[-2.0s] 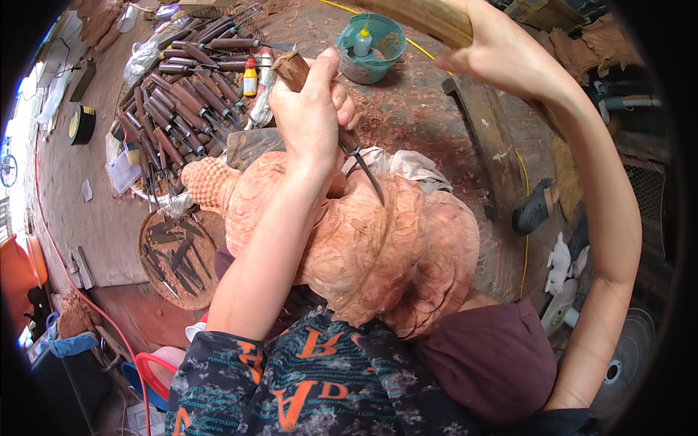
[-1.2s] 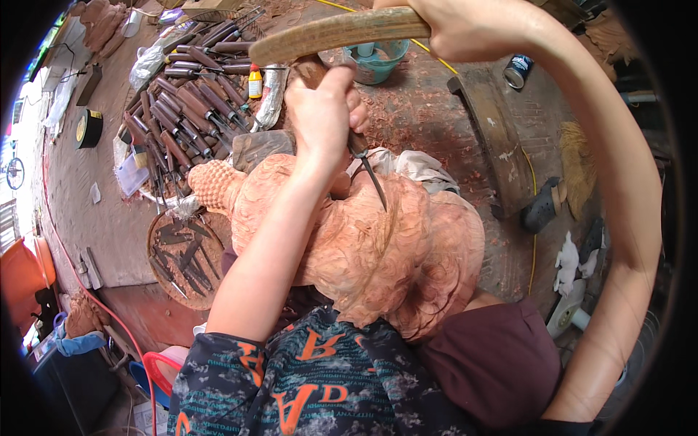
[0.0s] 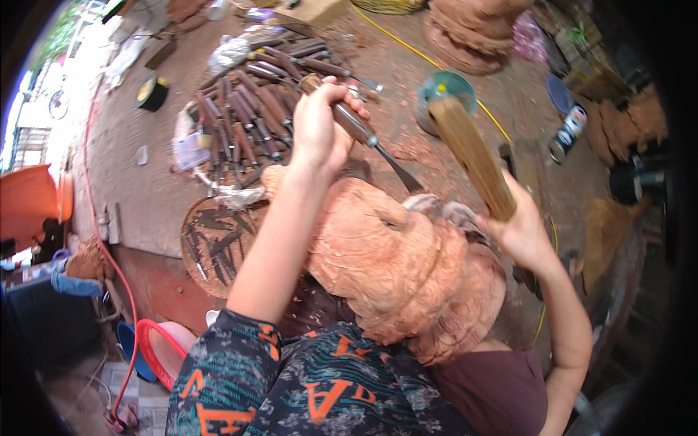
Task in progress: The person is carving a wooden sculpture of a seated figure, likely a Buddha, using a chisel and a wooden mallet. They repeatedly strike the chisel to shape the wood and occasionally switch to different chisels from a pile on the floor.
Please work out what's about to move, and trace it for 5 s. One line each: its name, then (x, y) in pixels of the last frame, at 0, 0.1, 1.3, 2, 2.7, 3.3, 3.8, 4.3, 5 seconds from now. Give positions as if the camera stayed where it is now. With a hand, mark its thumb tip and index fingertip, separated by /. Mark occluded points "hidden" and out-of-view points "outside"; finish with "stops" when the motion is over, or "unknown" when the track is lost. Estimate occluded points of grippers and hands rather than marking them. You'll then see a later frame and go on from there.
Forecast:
long flat wooden mallet: (497, 198) (489, 221) (477, 233) (475, 234) (507, 213) (516, 130) (494, 95) (533, 120) (534, 123)
wide flared chisel with worn wooden handle: (360, 131) (288, 102) hidden hidden hidden hidden hidden hidden hidden
chisel with thick brown wooden handle: hidden hidden (264, 110) (274, 100) (406, 159) (408, 166) (406, 168) (407, 156) (422, 168)
left hand: (332, 80)/(332, 80) (263, 61)/(270, 66) (285, 111)/(255, 92) (260, 80)/(271, 78) (404, 89)/(403, 102) (424, 104)/(406, 107) (422, 115)/(408, 115) (419, 95)/(404, 102) (444, 116)/(429, 119)
right hand: (479, 220)/(477, 176) (472, 230)/(476, 196) (468, 240)/(477, 208) (470, 238)/(477, 208) (486, 210)/(497, 187) (468, 85)/(468, 83) (503, 104)/(482, 79) (503, 81)/(491, 53) (499, 91)/(496, 75)

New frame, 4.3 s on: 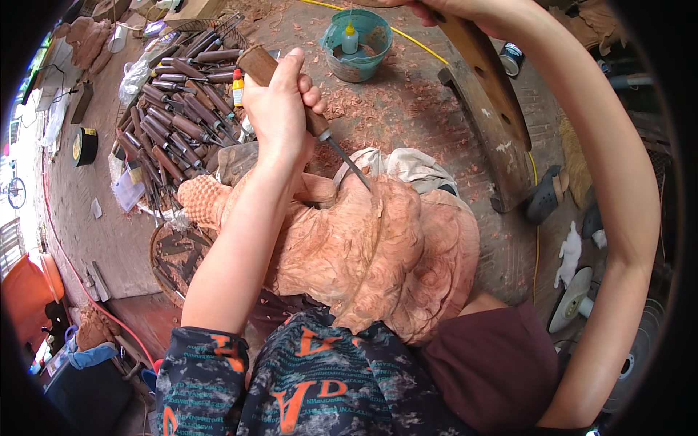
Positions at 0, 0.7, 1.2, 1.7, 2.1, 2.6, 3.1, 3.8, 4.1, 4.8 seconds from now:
long flat wooden mallet: (456, 27) (458, 30) (468, 40) (475, 36) (480, 33) (437, 20) (475, 34) (472, 39) (488, 38) (489, 48)
chisel with thick brown wooden handle: (312, 120) (334, 127) (340, 127) (343, 130) (351, 131) (305, 114) (340, 130) (338, 137) (348, 137) (334, 139)
left hand: (302, 48)/(289, 62) (342, 60)/(325, 69) (348, 63)/(336, 68) (347, 65)/(339, 71) (356, 63)/(346, 70) (279, 35)/(276, 61) (354, 53)/(340, 68) (342, 65)/(332, 78) (353, 63)/(340, 77) (349, 55)/(335, 80)
right hand: outside (396, 5)/outside (437, 31)/outside (433, 7)/outside (445, 34)/(408, 11) (442, 43)/(399, 6) (427, 8)/outside (432, 24)/outside (437, 38)/(398, 3) (434, 21)/outside

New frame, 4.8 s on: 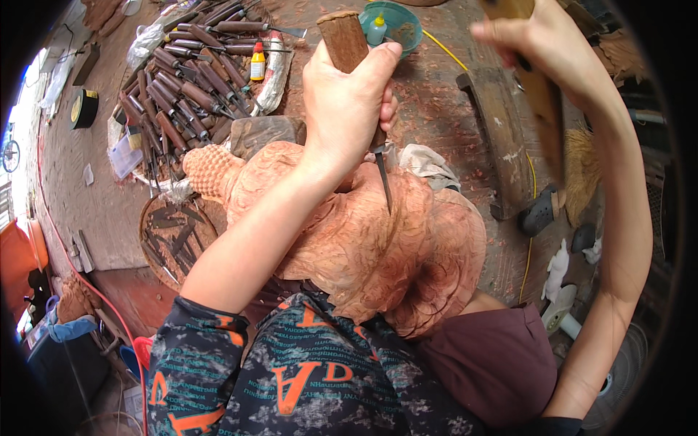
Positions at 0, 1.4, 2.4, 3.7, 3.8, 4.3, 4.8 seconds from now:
long flat wooden mallet: (532, 68) (539, 50) (549, 78) (488, 38) (485, 31) (490, 132) (450, 196)
chisel with thick brown wooden handle: (371, 122) (379, 122) (381, 127) (383, 118) (380, 119) (328, 145) (354, 256)
left hand: (402, 43)/(381, 64) (410, 51)/(389, 69) (417, 46)/(398, 70) (405, 57)/(392, 64) (405, 58)/(391, 65) (327, 53)/(323, 90) (378, 281)/(360, 212)
right hand: (489, 31)/outside (517, 43)/outside (510, 45)/outside (487, 32)/outside (496, 40)/(462, 3) (483, 174)/(465, 115) (450, 200)/(451, 161)

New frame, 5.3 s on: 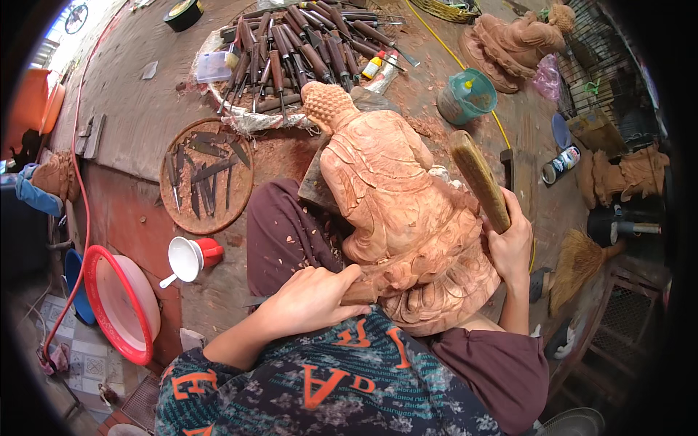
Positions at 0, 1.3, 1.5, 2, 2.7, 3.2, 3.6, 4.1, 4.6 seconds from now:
long flat wooden mallet: (491, 203) (488, 213) (487, 214) (486, 210) (489, 206) (507, 202) (503, 214) (525, 238) (517, 226)
partly carved wooden Buddha statue: (401, 218) (399, 210) (399, 210) (399, 210) (399, 210) (403, 212) (404, 214) (413, 230) (410, 232)
chisel with thick brown wooden handle: (358, 294) (241, 118) (237, 105) (265, 89) (289, 61) hidden hidden hidden hidden
left hand: (365, 309)/(347, 283) (251, 64)/(255, 53) (255, 65)/(246, 46) (277, 73)/(271, 54) (303, 54)/(291, 39) (321, 80)/(328, 84) (314, 82)/(319, 83) (298, 101)/(306, 99) (298, 97)/(311, 95)
right hand: (490, 220)/(498, 188) (488, 223)/(494, 192) (483, 223)/(494, 194) (484, 222)/(495, 193) (484, 224)/(495, 196) (490, 216)/(487, 212) (488, 233)/(480, 223) (496, 260)/(504, 234) (507, 230)/(497, 221)

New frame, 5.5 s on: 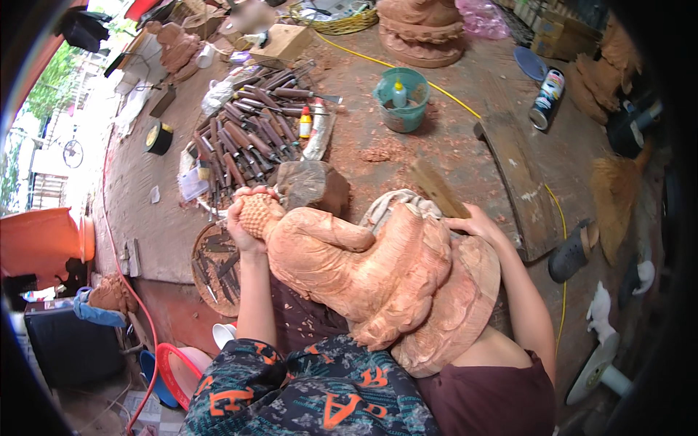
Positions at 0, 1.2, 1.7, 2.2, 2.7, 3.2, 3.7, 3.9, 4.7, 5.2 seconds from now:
long flat wooden mallet: (453, 205) (503, 203) (502, 202) (504, 205) (497, 216) (484, 220) (495, 172) (485, 151) (474, 147) (479, 128)
partly carved wooden Buddha statue: (376, 275) (402, 264) (402, 262) (404, 264) (385, 276) (373, 284) (377, 275) stops
narrow chisel with slim dark handle: hidden hidden hidden (214, 184) (200, 167) (343, 147) (355, 163) (357, 166) (358, 170) (352, 166)
left hand: (238, 201)/(247, 192) (249, 194)/(241, 191) (239, 187)/(237, 185) (225, 188)/(225, 186) (202, 161)/(205, 147) (357, 87)/(372, 97) (378, 108)/(389, 123) (381, 113)/(393, 129) (378, 115)/(390, 131) (376, 112)/(381, 122)
right hand: (445, 221)/(444, 210) (486, 228)/(491, 215) (486, 227)/(491, 214) (488, 227)/(493, 214) (481, 232)/(487, 220) (471, 237)/(478, 224) (476, 171)/(479, 168) (463, 149)/(470, 154) (449, 157)/(448, 145) (456, 141)/(450, 121)

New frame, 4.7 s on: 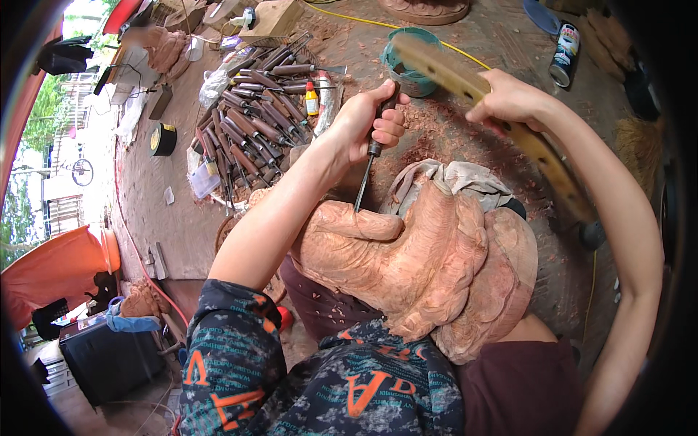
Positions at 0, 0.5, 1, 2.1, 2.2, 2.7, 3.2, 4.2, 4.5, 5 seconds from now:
long flat wooden mallet: (499, 111) (503, 90) (512, 77) (515, 75) (519, 76) (488, 89) (493, 75) (517, 77) (530, 82) (522, 37)
narrow chisel with slim dark handle: (375, 146) (368, 144) (367, 140) (356, 137) (359, 135) (369, 143) (360, 142) (345, 150) (349, 146) (349, 145)
left hand: (390, 83)/(405, 100) (387, 80)/(394, 91) (386, 76)/(390, 83) (366, 55)/(376, 72) (376, 57)/(384, 75) (399, 74)/(401, 92) (388, 65)/(388, 82) (362, 60)/(362, 81) (366, 56)/(364, 80) (351, 61)/(352, 88)
right hand: (474, 124)/(470, 109) (481, 106)/(471, 83) (487, 95)/(471, 61) (483, 70)/(471, 41) (478, 72)/(467, 43) (464, 104)/(460, 82) (484, 81)/(467, 41) (495, 67)/(462, 43) (515, 61)/(474, 36) (483, 51)/(456, 4)

